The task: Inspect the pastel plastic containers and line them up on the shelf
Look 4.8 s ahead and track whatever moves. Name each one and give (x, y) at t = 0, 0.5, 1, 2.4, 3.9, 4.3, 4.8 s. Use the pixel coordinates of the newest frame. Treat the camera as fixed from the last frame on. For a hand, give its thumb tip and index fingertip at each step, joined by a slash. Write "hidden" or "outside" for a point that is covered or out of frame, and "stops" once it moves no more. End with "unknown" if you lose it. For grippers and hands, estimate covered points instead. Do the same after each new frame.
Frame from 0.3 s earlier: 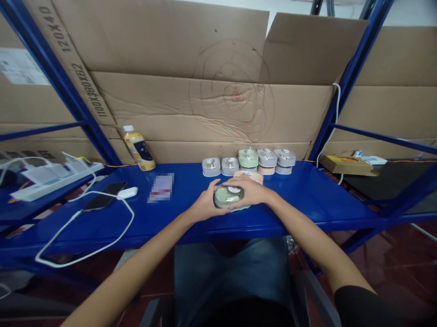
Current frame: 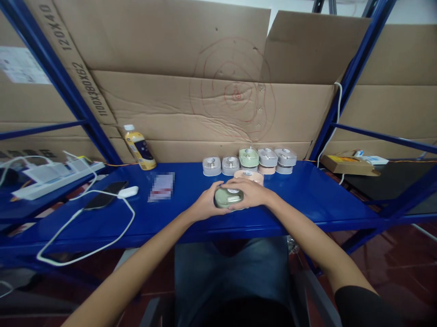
green plastic container: (229, 197) (225, 191) (227, 194) (196, 187) (230, 157) stops
pink plastic container: (249, 177) (246, 177) (247, 168) (246, 160) (235, 187) (235, 187) (225, 176)
left hand: (231, 211)/(226, 183) (224, 204)/(219, 180) (225, 208)/(223, 182) (200, 195)/(188, 182) (233, 202)/(231, 176) (233, 201)/(231, 175) (221, 183)/(222, 177)
right hand: (230, 211)/(220, 187) (242, 187)/(248, 171) (246, 181)/(251, 162) (245, 171)/(255, 151) (237, 203)/(234, 177) (238, 192)/(236, 171) (265, 188)/(261, 175)

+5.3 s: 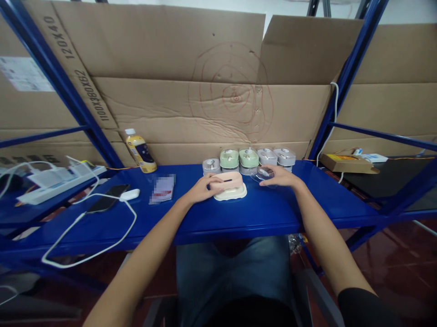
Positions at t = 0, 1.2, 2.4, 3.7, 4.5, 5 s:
green plastic container: (229, 158) (229, 158) (229, 158) (229, 158) (218, 159) (200, 160)
pink plastic container: (227, 183) (241, 191) (238, 193) hidden (288, 164) (274, 164)
gray plastic container: (211, 166) (211, 166) (211, 166) (212, 167) (205, 181) (245, 186)
gray plastic container: (230, 170) (230, 170) (230, 170) (230, 170) (220, 172) (201, 173)
green plastic container: (249, 157) (249, 157) (249, 157) (249, 157) (238, 158) (220, 159)
gray plastic container: (249, 170) (249, 170) (249, 170) (249, 170) (238, 170) (221, 171)
gray plastic container: (267, 157) (267, 157) (267, 157) (267, 157) (257, 158) (240, 158)
pink plastic container: (267, 170) (267, 170) (267, 170) (267, 170) (256, 171) (240, 170)
gray plastic container: (285, 157) (285, 157) (285, 157) (285, 157) (275, 158) (258, 157)
gray plastic container: (285, 168) (285, 168) (285, 168) (285, 168) (274, 169) (258, 170)
left hand: (223, 189)/(224, 183) (239, 206)/(235, 176) (239, 208)/(235, 177) (215, 175)/(213, 166) (218, 189)/(212, 181) (247, 199)/(247, 182)
right hand: (260, 184)/(259, 169) (240, 201)/(234, 179) (236, 206)/(233, 181) unknown

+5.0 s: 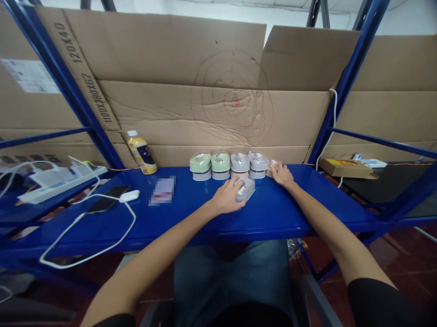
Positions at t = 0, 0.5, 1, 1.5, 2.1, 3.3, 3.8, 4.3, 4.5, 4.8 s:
gray plastic container: (244, 189) (238, 191) (242, 191) (236, 174) (244, 189) (257, 194) (301, 171) (287, 167) stops
left hand: (246, 202)/(246, 186) (237, 205)/(243, 182) (238, 203)/(243, 189) (232, 183)/(233, 180) (244, 202)/(242, 180) (245, 205)/(241, 181) (244, 200)/(242, 184) stops
right hand: (271, 166)/(279, 164) (241, 201)/(238, 174) (257, 175)/(257, 168) (262, 169)/(261, 173) (249, 196)/(243, 175) (259, 204)/(255, 181) (298, 167)/(310, 167) (284, 161)/(291, 155) (261, 162)/(268, 154) (254, 163)/(264, 157)

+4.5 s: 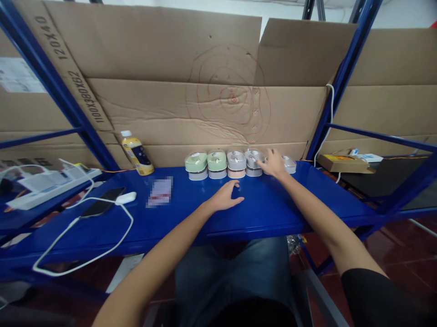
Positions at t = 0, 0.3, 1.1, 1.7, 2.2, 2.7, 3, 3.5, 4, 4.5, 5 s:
green plastic container: (196, 162) (196, 162) (196, 161) (182, 162) stops
pink plastic container: (271, 165) (271, 165) (270, 166) (258, 166) stops
gray plastic container: (289, 164) (289, 164) (284, 164) (273, 165) stops
gray plastic container: (198, 174) (198, 174) (198, 175) (184, 175) stops
green plastic container: (216, 161) (216, 161) (216, 160) (202, 161) stops
gray plastic container: (217, 174) (217, 174) (217, 174) (204, 174) stops
gray plastic container: (236, 160) (236, 160) (236, 160) (222, 160) stops
pink plastic container: (236, 174) (236, 174) (236, 173) (223, 174) (219, 174) stops
gray plastic container: (254, 159) (254, 158) (245, 193) (245, 193) (240, 191) (238, 183) (223, 172) (233, 184) (238, 191) stops
gray plastic container: (254, 172) (254, 172) (253, 167) (241, 168) stops
left hand: (244, 198)/(242, 184) (244, 198)/(241, 184) (243, 207)/(241, 180) (244, 207)/(241, 180) (241, 206)/(238, 178) (237, 192)/(237, 186) (221, 181)/(221, 178) (231, 193)/(231, 185) (240, 207)/(233, 176) (240, 208)/(232, 178) (238, 208)/(232, 179)
right hand: (259, 160)/(267, 151) (252, 160)/(262, 154) (289, 154)/(295, 156) (278, 158)/(284, 160) (241, 204)/(235, 180) (263, 174)/(265, 167) (264, 169)/(263, 166) (256, 179)/(254, 165) (239, 204)/(233, 180) (238, 205)/(232, 182) (243, 208)/(236, 183)

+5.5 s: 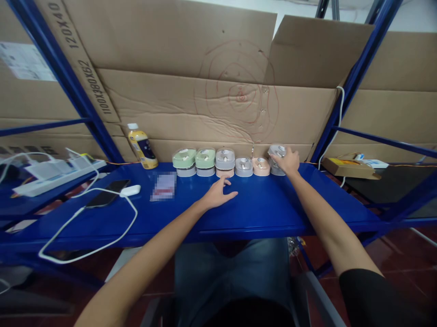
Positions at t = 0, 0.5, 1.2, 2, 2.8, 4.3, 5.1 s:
gray plastic container: (225, 159) (225, 159) (241, 162) (240, 191) (239, 189) (310, 188) (259, 156)
left hand: (237, 193)/(232, 179) (237, 194)/(234, 182) (233, 182)/(230, 172) (237, 203)/(237, 180) (237, 196)/(235, 181) (236, 197)/(235, 183) (236, 198)/(235, 188)
right hand: (272, 155)/(286, 149) (242, 153)/(253, 147) (245, 164)/(246, 154) (249, 181)/(248, 166) (249, 187)/(244, 168) (309, 195)/(311, 179) (252, 158)/(264, 151)

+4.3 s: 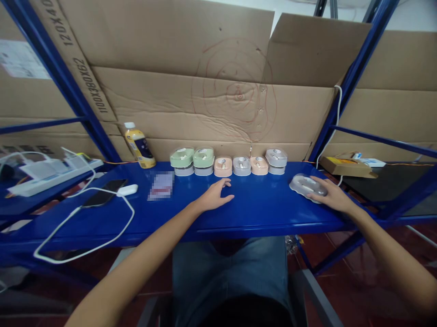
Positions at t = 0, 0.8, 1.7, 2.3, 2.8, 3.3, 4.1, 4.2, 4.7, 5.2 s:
gray plastic container: (307, 187) (256, 155) (260, 157) stops
pink plastic container: (223, 166) (223, 166) (221, 169) (232, 190) (229, 174) (235, 190) (233, 189) (233, 187) (235, 157) (237, 157)
left hand: (234, 196)/(233, 182) (234, 197)/(233, 187) (221, 179)/(221, 181) (232, 204)/(228, 171) (223, 180)/(227, 178) (235, 201)/(229, 173) (229, 201)/(226, 173) (227, 195)/(223, 170) (216, 162)/(208, 150) (216, 160)/(207, 150)
right hand: (307, 194)/(309, 177) (250, 157)/(262, 150) (221, 182)/(222, 168) (235, 197)/(231, 174) (251, 171)/(252, 161) (244, 194)/(238, 172) (236, 201)/(231, 178) (237, 198)/(233, 175) (234, 160)/(242, 151) (231, 159)/(240, 152)

